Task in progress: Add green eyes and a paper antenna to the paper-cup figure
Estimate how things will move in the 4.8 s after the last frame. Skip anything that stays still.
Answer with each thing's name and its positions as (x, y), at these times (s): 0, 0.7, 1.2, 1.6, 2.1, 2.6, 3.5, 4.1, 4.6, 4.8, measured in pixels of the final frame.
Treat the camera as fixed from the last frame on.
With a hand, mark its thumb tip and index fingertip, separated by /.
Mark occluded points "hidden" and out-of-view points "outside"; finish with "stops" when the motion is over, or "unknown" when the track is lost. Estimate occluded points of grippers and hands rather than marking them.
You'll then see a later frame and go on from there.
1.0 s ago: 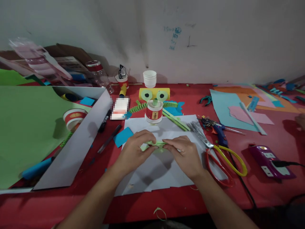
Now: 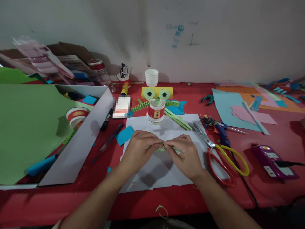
light green paper strip: (163, 144) (162, 142) (165, 131) (160, 150) (158, 158) (160, 157) (169, 152) (165, 153) (164, 155) (167, 152)
left hand: (161, 145)/(164, 144) (153, 138)/(156, 142) (151, 138)/(155, 137) (155, 156)/(161, 154) (144, 169)/(152, 162) (155, 215)/(170, 203) (157, 154)/(163, 154) (159, 153)/(164, 154) (160, 156)/(165, 159) (153, 153)/(158, 154)
right hand: (167, 145)/(163, 147) (171, 139)/(169, 141) (178, 138)/(175, 133) (165, 151)/(159, 152) (172, 164)/(164, 158) (174, 170)/(166, 160) (176, 159)/(169, 149) (170, 153)/(166, 154) (168, 155)/(165, 154) (180, 149)/(176, 152)

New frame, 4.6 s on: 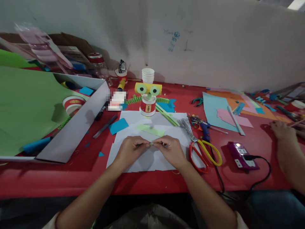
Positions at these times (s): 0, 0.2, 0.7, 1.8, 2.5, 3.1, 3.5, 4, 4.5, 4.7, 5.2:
light green paper strip: (151, 144) (154, 141) (150, 144) (144, 146) (143, 146) (145, 145) (142, 147) (138, 149) stops
blue hot glue gun: (204, 127) (204, 127) (204, 127) (170, 150) (171, 146) (175, 145) (165, 149) (156, 156) (152, 157) (155, 154) (168, 144)
left hand: (148, 144)/(151, 147) (142, 141)/(146, 143) (138, 150)/(153, 144) (137, 148)/(143, 147) (137, 148)/(142, 146) (137, 148)/(142, 146) (136, 151)/(140, 147) (124, 155)/(130, 155) stops
right hand: (155, 143)/(152, 143) (165, 139)/(162, 141) (203, 133)/(204, 134) (168, 158)/(168, 151) (168, 153)/(169, 148) (173, 152)/(175, 145) (164, 157)/(166, 152) (154, 164)/(157, 158) (151, 165)/(154, 160) (153, 164)/(155, 159) (165, 152)/(167, 145)

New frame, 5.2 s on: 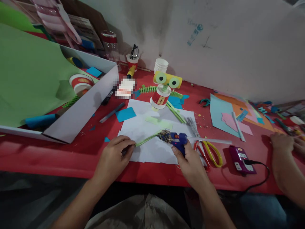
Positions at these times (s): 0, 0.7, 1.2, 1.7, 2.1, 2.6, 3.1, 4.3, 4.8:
light green paper strip: (147, 139) (148, 133) (149, 128) (149, 128) (149, 129) (150, 127) (150, 127) (146, 125) (143, 122)
blue hot glue gun: (178, 139) (221, 126) (217, 132) stops
left hand: (133, 145)/(136, 145) (128, 143)/(129, 142) (139, 129)/(142, 129) (143, 130)/(146, 129) (142, 130)/(147, 131) (148, 128)/(151, 128) (148, 125)/(149, 127) (144, 119)/(142, 121) (139, 114)/(136, 116)
right hand: (174, 147)/(174, 140) (215, 129)/(215, 134) (156, 135)/(157, 122) (151, 133)/(151, 130) (153, 131)/(151, 128) (153, 129)/(150, 128) (151, 128)/(149, 130) (148, 131)/(147, 129) (150, 128)/(148, 130)

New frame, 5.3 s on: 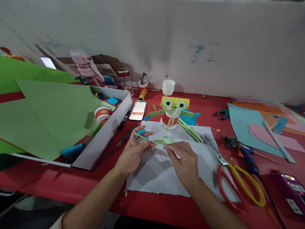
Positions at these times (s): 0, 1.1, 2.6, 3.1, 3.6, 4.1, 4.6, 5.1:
light green paper strip: (156, 143) (160, 144) (165, 142) stops
light green paper strip: (167, 141) (167, 141) (173, 170) (169, 180) (168, 177) (166, 175) stops
left hand: (151, 140)/(147, 131) (152, 141)/(148, 139) (167, 179)/(172, 169) (157, 184)/(164, 183) (158, 177)/(159, 177) (156, 174)/(154, 176) (153, 173)/(151, 176) (149, 173)/(154, 169)
right hand: (168, 148)/(164, 148) (169, 146)/(167, 151) (181, 167)/(172, 166) (175, 182)/(172, 180) (176, 177)/(176, 178) (177, 176)/(179, 179) (178, 176)/(180, 178) (181, 176)/(178, 173)

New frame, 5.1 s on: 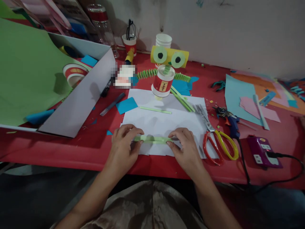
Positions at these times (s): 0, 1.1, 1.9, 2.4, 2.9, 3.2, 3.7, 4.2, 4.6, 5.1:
light green paper strip: (154, 139) (154, 142) (161, 142) (161, 140) (163, 142) (163, 142) (161, 142) (158, 142) (156, 144) (152, 143)
left hand: (138, 139)/(144, 136) (149, 162)/(153, 145) (153, 140)/(155, 141) (152, 141)/(158, 137) (153, 143)/(160, 139) (154, 146)/(160, 142) (153, 148)/(161, 142) (153, 149)/(158, 145) (146, 147)/(153, 141) (139, 145)/(148, 142)
right hand: (171, 141)/(168, 139) (162, 158)/(159, 144) (167, 144)/(167, 145) (168, 143)/(166, 140) (170, 141)/(165, 141) (172, 142)/(166, 142) (177, 146)/(166, 142) (164, 157)/(160, 139) (161, 158)/(157, 141) (160, 157)/(157, 141)

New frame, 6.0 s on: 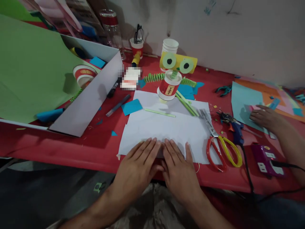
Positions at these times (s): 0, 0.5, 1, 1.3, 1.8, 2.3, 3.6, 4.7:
light green paper strip: (162, 145) (165, 146) (166, 135) (172, 116) (171, 120) (170, 117) stops
left hand: (153, 163)/(158, 146) (160, 164)/(160, 145) (159, 136)/(163, 137) (165, 119)/(168, 123) (171, 119)/(170, 123) (169, 120)/(170, 116) (169, 117)/(170, 119) (165, 115)/(167, 119)
right hand: (164, 161)/(161, 145) (177, 153)/(175, 145) (170, 137)/(169, 137) (172, 123)/(172, 117) (171, 121)/(171, 121) (174, 120)/(175, 121) (176, 119)/(179, 121) (177, 119)/(173, 118)

